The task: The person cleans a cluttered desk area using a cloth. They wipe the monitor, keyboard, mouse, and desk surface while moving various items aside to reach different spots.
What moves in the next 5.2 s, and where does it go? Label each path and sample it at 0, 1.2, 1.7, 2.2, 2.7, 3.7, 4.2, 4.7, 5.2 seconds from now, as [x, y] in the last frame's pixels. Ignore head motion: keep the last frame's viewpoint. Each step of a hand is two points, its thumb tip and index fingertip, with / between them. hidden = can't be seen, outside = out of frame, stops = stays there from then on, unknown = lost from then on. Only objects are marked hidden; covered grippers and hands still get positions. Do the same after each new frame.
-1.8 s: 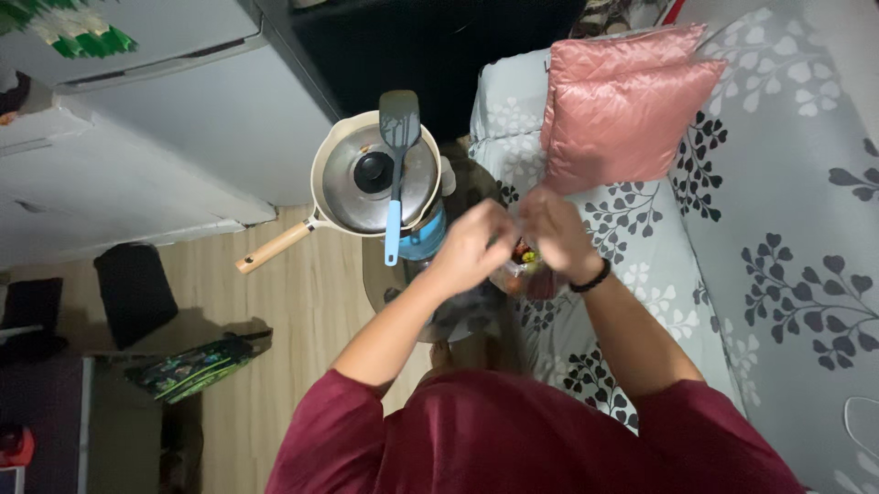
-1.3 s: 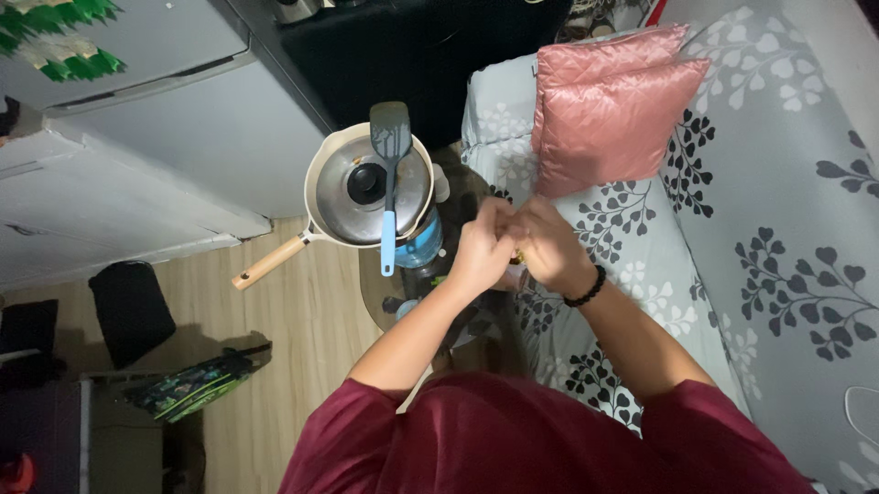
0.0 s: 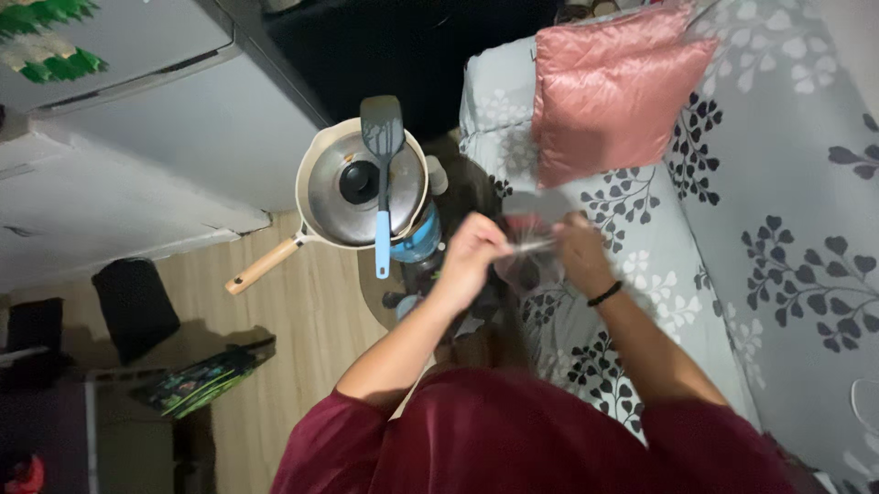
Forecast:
clear plastic bag of scraps: [529, 257] [452, 190] [477, 178] [477, 178] [477, 178] hidden hidden hidden hidden
round container with light blue lid: hidden [401, 234] [401, 234] [401, 234] [406, 246] [366, 277] [258, 367] [43, 377] [47, 311]
neon green lighter: hidden [417, 188] [417, 188] [417, 188] [408, 188] [369, 233] [169, 346] outside outside
left hand: [503, 247]/[497, 242] [393, 301]/[387, 292] [424, 294]/[409, 287] [412, 305]/[411, 293] [449, 312]/[430, 285] [431, 316]/[399, 281] [346, 362]/[296, 345] [147, 356]/[77, 356] [110, 300]/[53, 304]
right hand: [559, 223]/[555, 240] [455, 193]/[468, 190] [464, 266]/[461, 259] [480, 248]/[479, 240] [473, 257]/[472, 260] [470, 284]/[479, 282] [402, 317]/[410, 307] [217, 327]/[228, 320] [121, 274]/[134, 266]

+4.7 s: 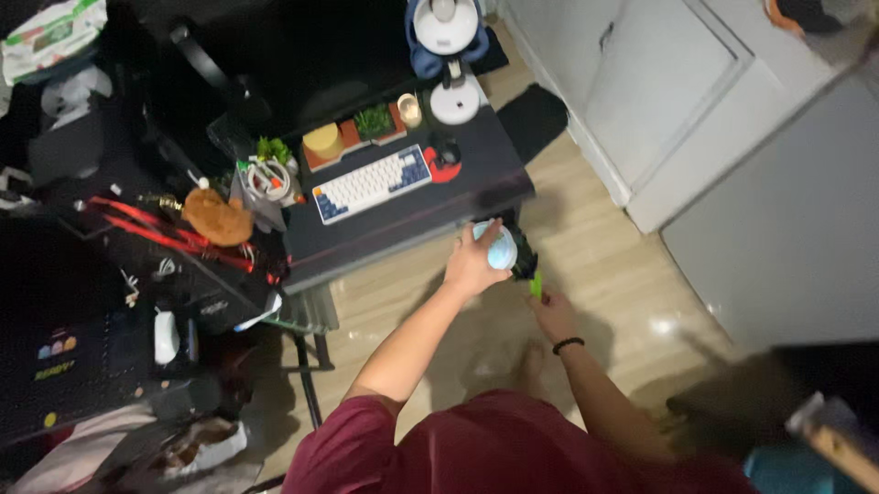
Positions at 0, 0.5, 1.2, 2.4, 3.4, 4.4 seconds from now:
round container with light blue lid: [496, 246] [516, 126] [434, 39] stops
neon green lighter: [536, 284] [578, 35] [533, 11] outside outside outside
left hand: [506, 278]/[497, 220] [527, 172]/[514, 125] [531, 113]/[521, 106] [105, 414]/[105, 403] outside outside
right hand: [529, 300]/[534, 301] [560, 182]/[569, 187] [545, 166]/[553, 173] [187, 363]/[197, 363] [58, 341]/[63, 340] [49, 328]/[68, 323]

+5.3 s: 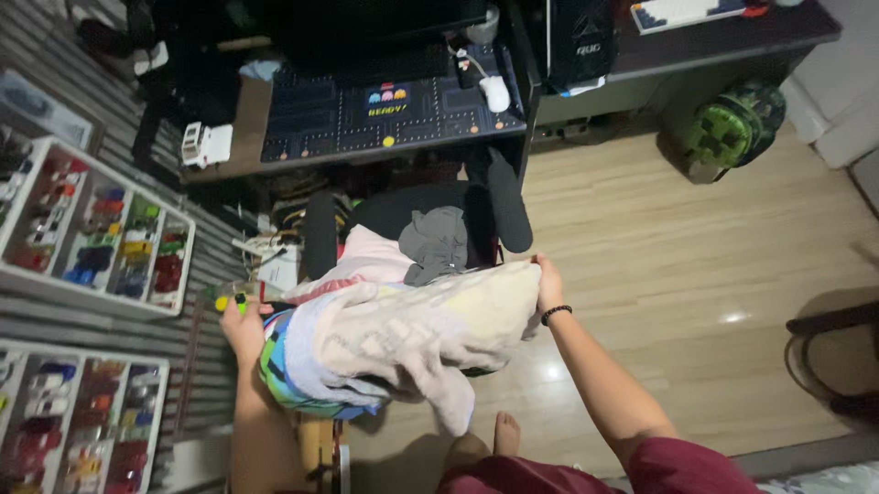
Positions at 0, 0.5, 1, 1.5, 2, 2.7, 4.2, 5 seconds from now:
neon green lighter: [242, 303] [245, 358] [232, 272] [619, 192] [637, 181] [542, 25] outside outside
black office chair draped with towels: [405, 302] [410, 330] [396, 329] stops
black monitor on swivel arm: [378, 22] [378, 22] [378, 22] [378, 22] [378, 22] [378, 22] outside [309, 33]
left hand: [255, 294]/[256, 292] [258, 350]/[260, 352] [255, 273]/[228, 252] [622, 200]/[611, 207] [637, 183]/[640, 191] [540, 25]/[546, 34] outside outside
right hand: [542, 251]/[525, 262] [555, 301]/[537, 312] [565, 295]/[555, 304] [715, 221]/[704, 229] [655, 183]/[651, 185] outside/[548, 6] [484, 12]/outside [433, 107]/[424, 107]

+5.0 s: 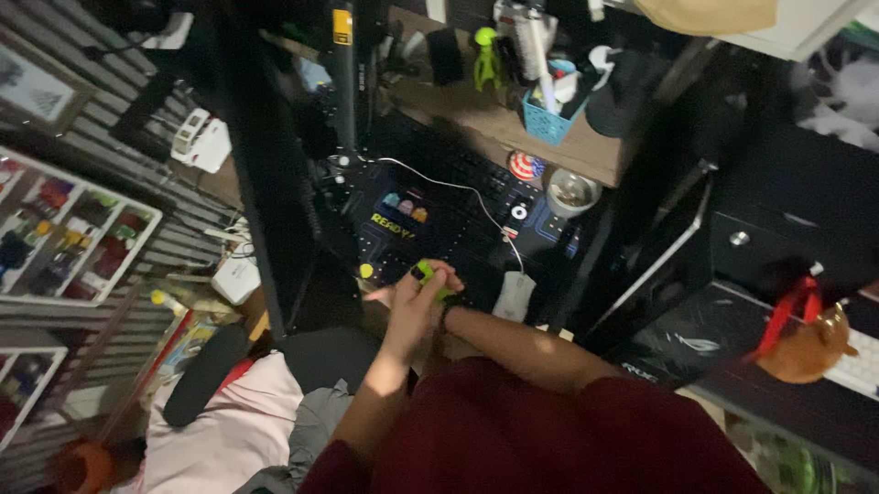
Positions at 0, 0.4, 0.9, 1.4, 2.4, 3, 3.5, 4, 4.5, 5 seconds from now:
neon green lighter: [429, 276] [477, 209] [534, 86] [554, 42] [592, 97] stops
black monitor on swivel arm: [268, 185] [256, 47] stops
small blue basket of items: [552, 113] [552, 113] [552, 113] [552, 113] [551, 65] [566, 37] stops
green alien figurine: [486, 59] [486, 59] [486, 59] [486, 59] [486, 59] [486, 59] [481, 57] [467, 33] [480, 6] outside
left hand: [439, 272]/[449, 271] [489, 201]/[497, 209] [538, 78]/[547, 66] [558, 46]/[554, 25] [547, 76]/[528, 41] [525, 66]/[526, 41] [486, 23]/[475, 13] [465, 8]/outside outside [420, 17]/outside
right hand: [400, 304]/[390, 297] [522, 191]/[520, 191] [554, 160]/[555, 165] [540, 157]/[542, 150] [595, 110]/[602, 114] [601, 105]/[618, 99] [554, 125]/[564, 116] [545, 130]/[553, 117] [539, 141]/[546, 131] [499, 131]/[504, 113]

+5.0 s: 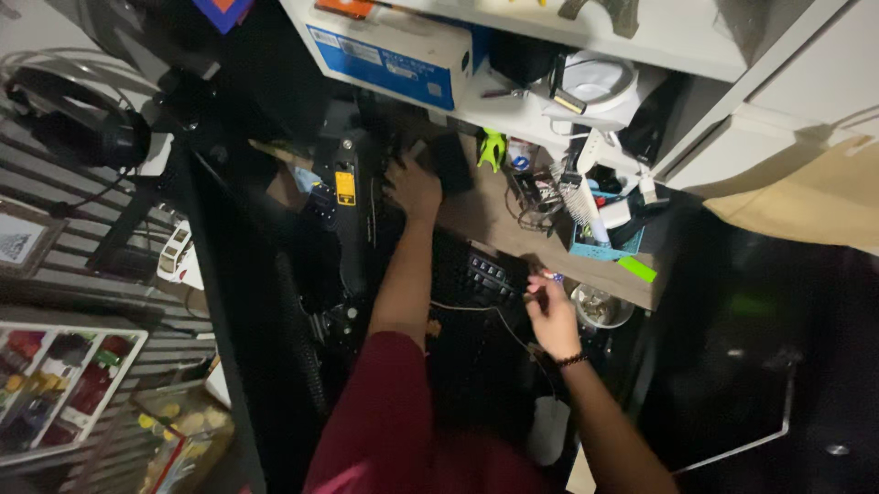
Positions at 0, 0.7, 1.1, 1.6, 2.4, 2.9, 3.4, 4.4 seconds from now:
small blue basket of items: [606, 231] [606, 231] [606, 231] [580, 203] [557, 206] stops
flat black case: [450, 163] [469, 173] [499, 178] [497, 170] [496, 191] [486, 182] [476, 199] [476, 199]
stars-and-stripes ball: [549, 279] [549, 279] [549, 279] [549, 279] [537, 265] [532, 258] [510, 239] [475, 168]
left hand: [430, 169]/[405, 145] [488, 208]/[470, 175] [508, 213]/[505, 177] [548, 212]/[513, 160] [538, 206]/[512, 165] [515, 210]/[498, 179] [513, 231]/[518, 226] [505, 210]/[501, 205]
right hand: [530, 298]/[534, 279] [530, 299]/[533, 281] [596, 261]/[634, 247] [577, 230]/[614, 213] [541, 268]/[540, 248] [554, 270]/[557, 248] [526, 279]/[529, 255] [608, 296]/[623, 286]

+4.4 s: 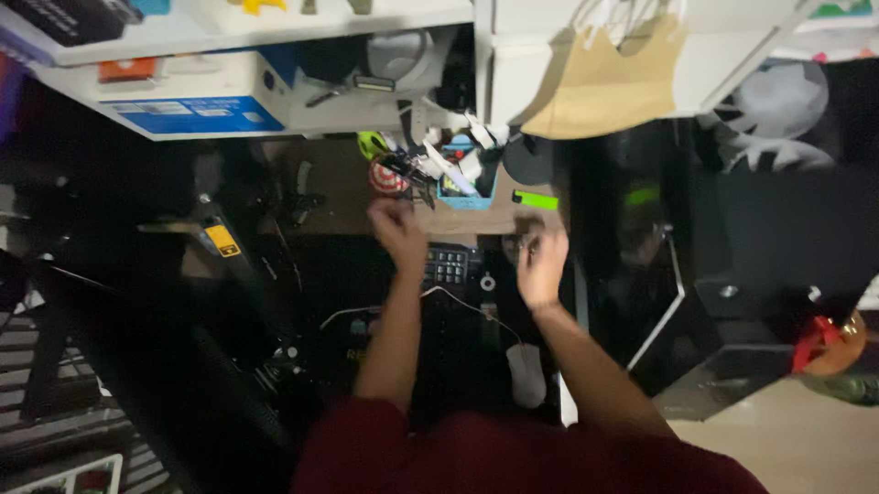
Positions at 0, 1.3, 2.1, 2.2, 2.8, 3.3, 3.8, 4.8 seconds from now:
neon green lighter: [536, 199] [464, 268] [462, 263] [462, 261] [466, 272] [481, 357] [501, 429] outside
black monitor on swivel arm: [158, 384] [158, 384] [158, 384] [158, 384] [158, 384] [158, 384] [158, 384] [257, 460]
clear plastic tub of coins: [523, 247] [524, 256] [522, 223] [529, 211] [538, 208] stops
left hand: [402, 208]/[396, 205] [468, 255]/[462, 247] [467, 251]/[463, 245] [466, 250]/[462, 244] [475, 269]/[462, 253] [481, 359]/[471, 345] [501, 424]/[482, 408] outside/[234, 455]
right hand: [527, 245]/[534, 230] [521, 278]/[528, 270] [527, 256]/[531, 251] [532, 247]/[536, 243] [533, 261]/[543, 235] [556, 371]/[556, 348] [565, 406]/[561, 387] [441, 457]/[440, 446]

